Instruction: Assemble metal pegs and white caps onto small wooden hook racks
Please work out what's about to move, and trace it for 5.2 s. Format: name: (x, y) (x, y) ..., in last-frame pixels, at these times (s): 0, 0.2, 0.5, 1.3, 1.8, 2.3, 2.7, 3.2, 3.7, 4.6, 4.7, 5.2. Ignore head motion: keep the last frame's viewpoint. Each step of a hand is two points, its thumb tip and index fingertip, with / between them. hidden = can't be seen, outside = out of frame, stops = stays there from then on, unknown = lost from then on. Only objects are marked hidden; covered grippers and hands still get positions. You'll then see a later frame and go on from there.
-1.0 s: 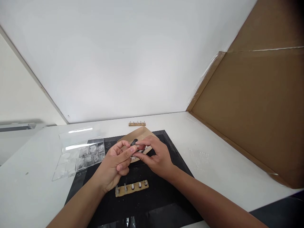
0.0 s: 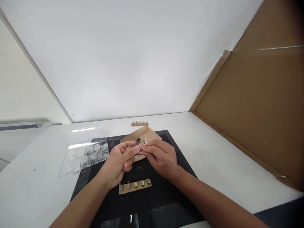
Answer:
black curved nail file: (137, 142) (137, 142) (137, 142) (137, 142) (137, 142) (137, 142) (137, 142) (130, 147) (135, 143) (137, 146) stops
clear artificial nail tip: (140, 148) (138, 147) (148, 137) (142, 149) (139, 148) (141, 147) (149, 140) (143, 143) (141, 144) (142, 143) stops
left hand: (139, 146)/(134, 145) (138, 145)/(132, 146) (131, 145)/(128, 142) (140, 150)/(143, 149) (138, 145)/(138, 149) (140, 147)/(144, 150) (129, 148)/(128, 145) (130, 151)/(126, 152) (132, 147)/(132, 146) (137, 149)/(141, 146) stops
right hand: (140, 151)/(137, 148) (141, 148)/(138, 149) (149, 136)/(149, 140) (143, 150)/(144, 155) (144, 149)/(140, 147) (142, 146)/(143, 147) (148, 140)/(150, 140) (146, 143)/(143, 143) (142, 144)/(144, 147) (144, 143)/(147, 148) (145, 143)/(146, 147) (145, 140)/(147, 145)

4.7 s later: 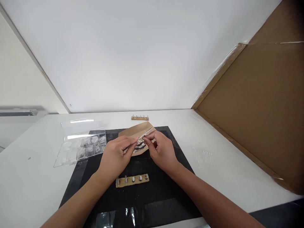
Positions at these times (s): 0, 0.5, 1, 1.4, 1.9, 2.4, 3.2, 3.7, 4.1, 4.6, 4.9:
black curved nail file: (138, 140) (138, 141) (137, 140) (137, 140) (137, 140) (137, 139) (136, 138) (132, 132) (142, 141) stops
clear artificial nail tip: (143, 137) (144, 136) (141, 138) (141, 139) (140, 138) (142, 134) (137, 139) (142, 140) (143, 141) (145, 145) (147, 149)
left hand: (137, 143)/(141, 141) (138, 144)/(142, 141) (136, 143)/(140, 139) (135, 143)/(140, 139) (135, 143)/(139, 142) (135, 144)/(138, 140) (134, 143)/(137, 139) (128, 138)/(131, 134) (139, 140)/(144, 141) (144, 146)/(147, 144) (146, 148)/(148, 151)
right hand: (146, 138)/(147, 142) (146, 135)/(148, 140) (143, 136)/(146, 143) (144, 135)/(146, 142) (144, 134)/(146, 141) (143, 134)/(146, 141) (140, 136)/(144, 144) (143, 138)/(148, 143) (146, 139)/(151, 145) (147, 143)/(151, 148) (147, 149)/(153, 154)

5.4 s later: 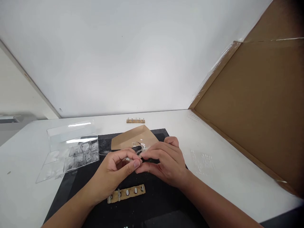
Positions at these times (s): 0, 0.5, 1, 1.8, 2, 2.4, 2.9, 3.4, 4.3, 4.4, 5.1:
clear artificial nail tip: (141, 160) (144, 162) (144, 187) stops
left hand: (141, 159)/(142, 167) (131, 151)/(139, 156) (127, 156)/(130, 133) (125, 159)/(126, 139) (125, 161)/(124, 140) (124, 161)/(123, 142) (124, 161)/(124, 141) (125, 160)/(124, 142) (125, 159)/(121, 142) stops
right hand: (137, 159)/(145, 157) (140, 172)/(146, 161) (144, 203)/(148, 184) (142, 202)/(145, 184) (142, 202)/(144, 184) (142, 202)/(144, 184) (142, 200)/(147, 185) (144, 207)/(144, 182) (143, 191)/(149, 193) (143, 192)/(147, 194) (143, 188)/(154, 196)

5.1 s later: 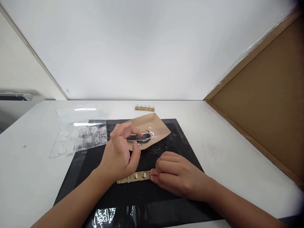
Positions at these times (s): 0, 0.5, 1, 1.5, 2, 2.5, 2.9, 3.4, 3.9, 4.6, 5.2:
left hand: (136, 144)/(134, 126) (133, 140)/(130, 124) (137, 143)/(139, 130) (138, 144)/(140, 132) (146, 149)/(160, 139) (148, 145)/(159, 138) (139, 135)/(143, 131) (135, 137)/(145, 123) (131, 137)/(117, 110) (136, 140)/(134, 122) (135, 140)/(138, 126)
right hand: (153, 173)/(163, 182) (154, 173)/(164, 183) (155, 176)/(154, 179) (156, 185)/(155, 179) (166, 137)/(156, 130) (149, 135)/(159, 107) (159, 123)/(154, 124) (165, 122)/(151, 125) (153, 183)/(147, 168) (143, 175)/(145, 173) (144, 170)/(143, 170)

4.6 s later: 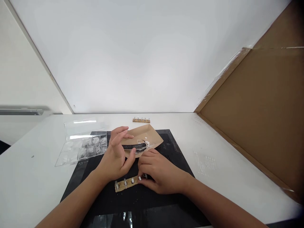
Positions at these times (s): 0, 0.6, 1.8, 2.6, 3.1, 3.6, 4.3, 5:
small white-topped metal peg: (140, 178) (140, 175) (144, 153) (144, 153) (147, 151) (147, 154) (146, 155) (145, 156)
left hand: (132, 148)/(130, 132) (132, 148)/(134, 135) (140, 154)/(144, 154) (139, 152)/(144, 152) (142, 152)/(147, 151) (143, 156)/(147, 154) (141, 157)/(144, 156) (141, 158)/(144, 157)
right hand: (139, 181)/(141, 179) (140, 176)/(139, 176) (146, 155)/(146, 158) (144, 152)/(145, 157) (150, 154)/(150, 155) (149, 155)/(151, 158) (149, 156)/(152, 159) (149, 156)/(151, 160)

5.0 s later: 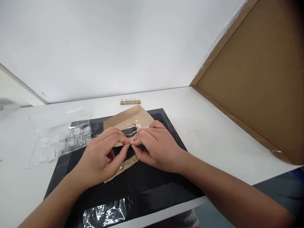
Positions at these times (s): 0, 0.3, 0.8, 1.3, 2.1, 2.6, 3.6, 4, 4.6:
left hand: (126, 146)/(130, 145) (126, 147)/(129, 147) (126, 146)/(129, 147) (127, 145)/(130, 143) (125, 147)/(128, 146) (126, 147)/(127, 147) (125, 146)/(127, 146) (125, 145)/(126, 147) (124, 148)/(125, 149)

